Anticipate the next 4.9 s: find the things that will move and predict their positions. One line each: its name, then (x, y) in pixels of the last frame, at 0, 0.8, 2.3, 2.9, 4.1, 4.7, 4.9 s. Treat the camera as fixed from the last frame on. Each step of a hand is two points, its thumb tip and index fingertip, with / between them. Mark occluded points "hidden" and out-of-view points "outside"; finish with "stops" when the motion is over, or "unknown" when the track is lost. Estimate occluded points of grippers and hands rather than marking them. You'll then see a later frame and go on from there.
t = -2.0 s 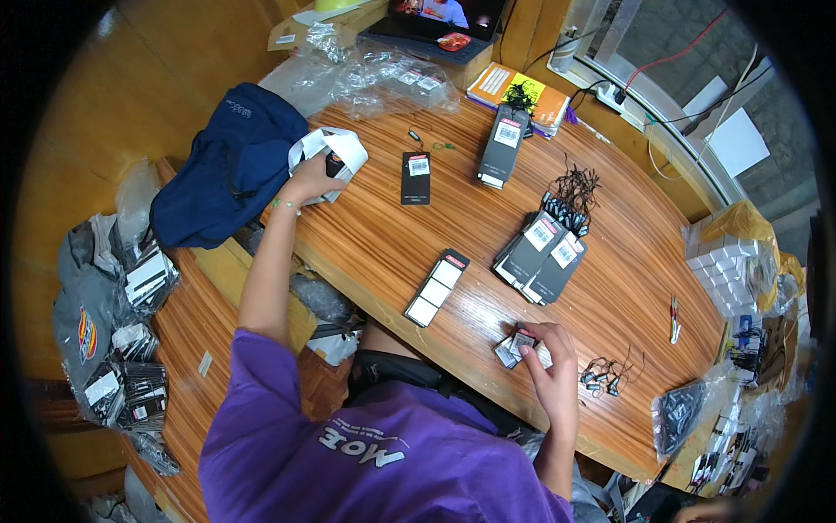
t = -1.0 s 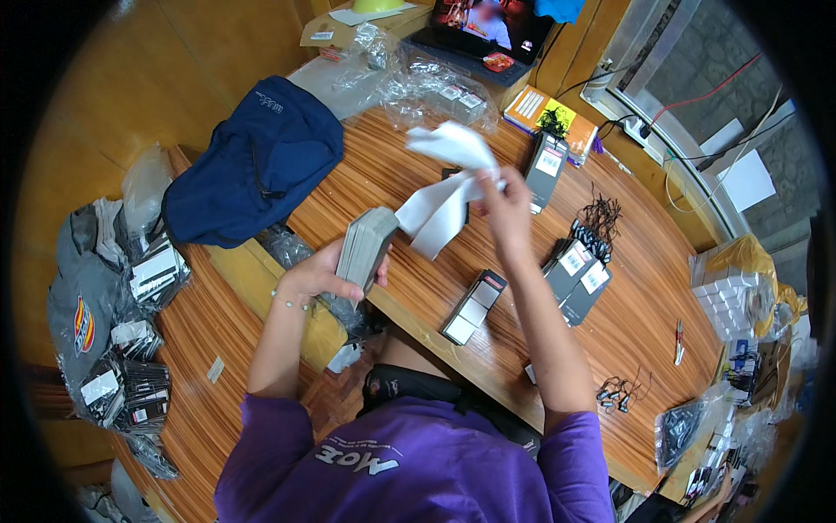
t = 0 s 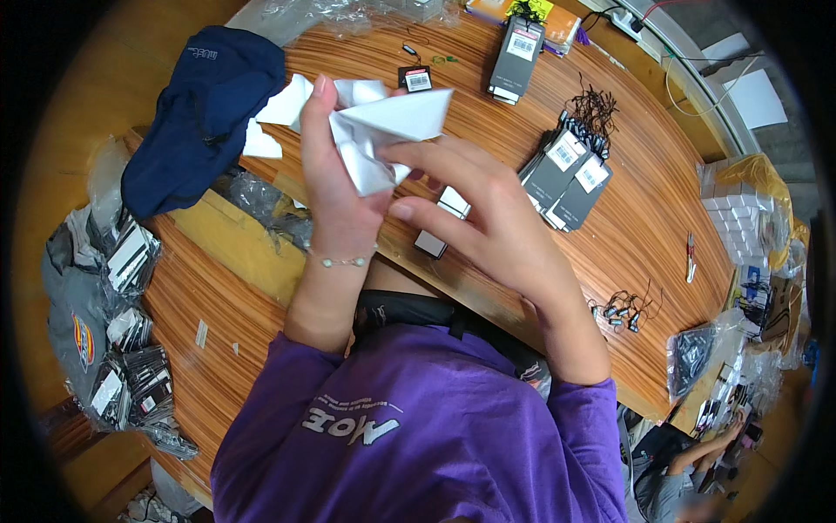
white paper wrapper band: (366, 128) (436, 176) (411, 177) (327, 56) stops
left hand: (317, 87)/(359, 74) (465, 181)/(462, 141) (411, 152)/(442, 101) (342, 33)/(345, 26) (315, 52)/(314, 37) (358, 294)/(357, 286) (344, 259)/(345, 258)
right hand: (405, 199)/(407, 151) (444, 100)/(431, 86) (419, 155)/(401, 83) (395, 326)/(384, 320) unknown

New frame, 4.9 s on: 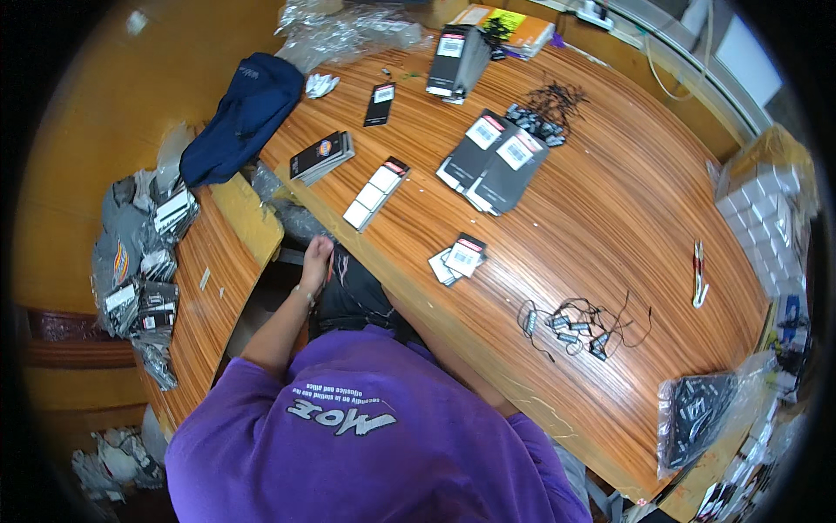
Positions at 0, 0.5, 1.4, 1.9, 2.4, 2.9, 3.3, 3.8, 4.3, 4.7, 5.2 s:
stack of black logo hang tags: (321, 156) (321, 156) (321, 156) (321, 156) (321, 156) (321, 156) (321, 156) (330, 162) (390, 217) (406, 219) (387, 217)
left hand: (334, 254)/(335, 254) (337, 254)/(346, 262) (446, 331)/(457, 317) unknown

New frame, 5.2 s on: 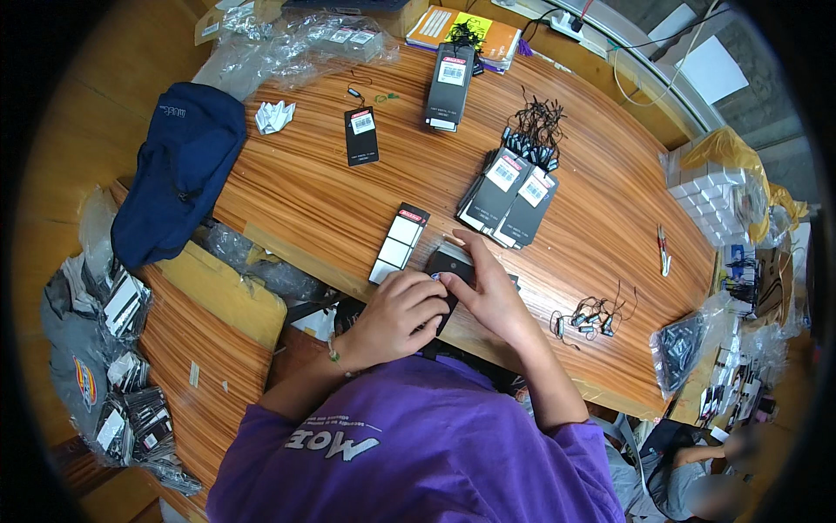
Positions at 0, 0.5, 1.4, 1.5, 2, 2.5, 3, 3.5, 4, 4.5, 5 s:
stack of black logo hang tags: (443, 281) (466, 282) stops
single black logo hang tag: hidden hidden (450, 280) (442, 281) (490, 322) (499, 321) (559, 338) (531, 275) (538, 296) (547, 288) (556, 282)
small barcode tag with red header: (502, 289) (502, 289) (506, 291) (491, 300) (493, 306) (501, 307) (566, 326) (526, 246) (540, 276) (551, 280) (556, 274)
black string with plastic seal: hidden hidden hidden hidden hidden (619, 323) (592, 304) (573, 289) (599, 297) (578, 307) (599, 311)
left hand: (437, 323)/(444, 299) (444, 295)/(448, 261) (440, 264)/(439, 233) (439, 269)/(438, 247) (482, 303)/(491, 271) (490, 305)/(505, 280) (558, 324)/(575, 308) (520, 246)/(531, 220) (531, 276)/(542, 250) (537, 280)/(555, 257) (543, 274)/(564, 256)
right hand: (448, 276)/(455, 239) (523, 287)/(532, 266) (506, 293)/(512, 282) (499, 299)/(507, 286) (568, 305)/(578, 292) (621, 317)/(623, 320) (597, 306)/(613, 289) (607, 320)/(608, 301) (629, 317)/(632, 308) (565, 298)/(570, 300) (594, 299)/(592, 301)

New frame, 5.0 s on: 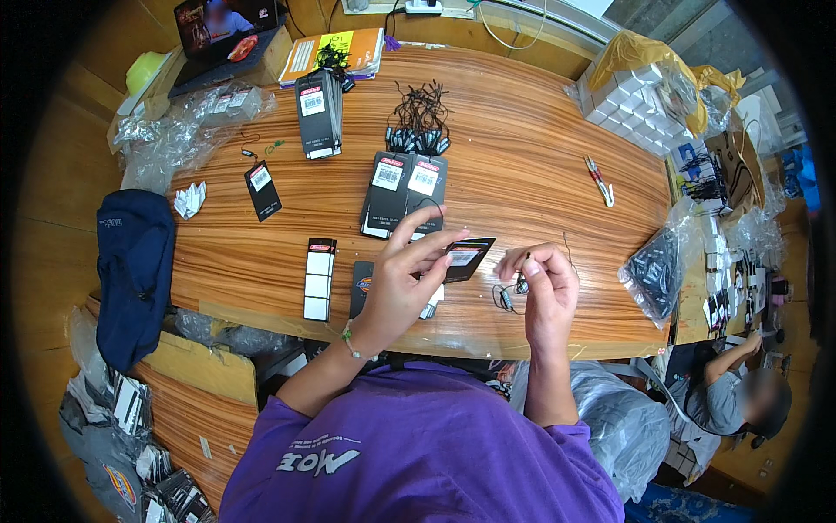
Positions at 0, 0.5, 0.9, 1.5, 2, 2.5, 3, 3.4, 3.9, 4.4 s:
single black logo hang tag: (465, 261) (469, 267) (470, 262) (472, 263) (476, 260) (478, 271) (480, 281) (483, 284) hidden hidden
small barcode tag with red header: (464, 254) (470, 259) (470, 259) hidden hidden hidden (482, 270) (485, 276) hidden hidden
black string with plastic seal: (521, 275) hidden hidden hidden hidden hidden hidden hidden (507, 291) (511, 305)
left hand: (450, 259)/(463, 233) (456, 263)/(469, 238) (460, 268)/(473, 244) (470, 275)/(486, 251) (470, 273)/(485, 248) (472, 275)/(491, 254) (478, 270)/(489, 251) (483, 275)/(494, 256) (483, 288)/(496, 277) (484, 313)/(506, 306)
right hand: (511, 265)/(510, 268) (484, 266)/(491, 268) (485, 267)/(490, 268) (494, 268)/(497, 268) (493, 264)/(497, 266) (495, 268)/(495, 273) (494, 268)/(502, 256) (495, 270)/(499, 264) (509, 275)/(505, 277) (576, 249)/(569, 248)

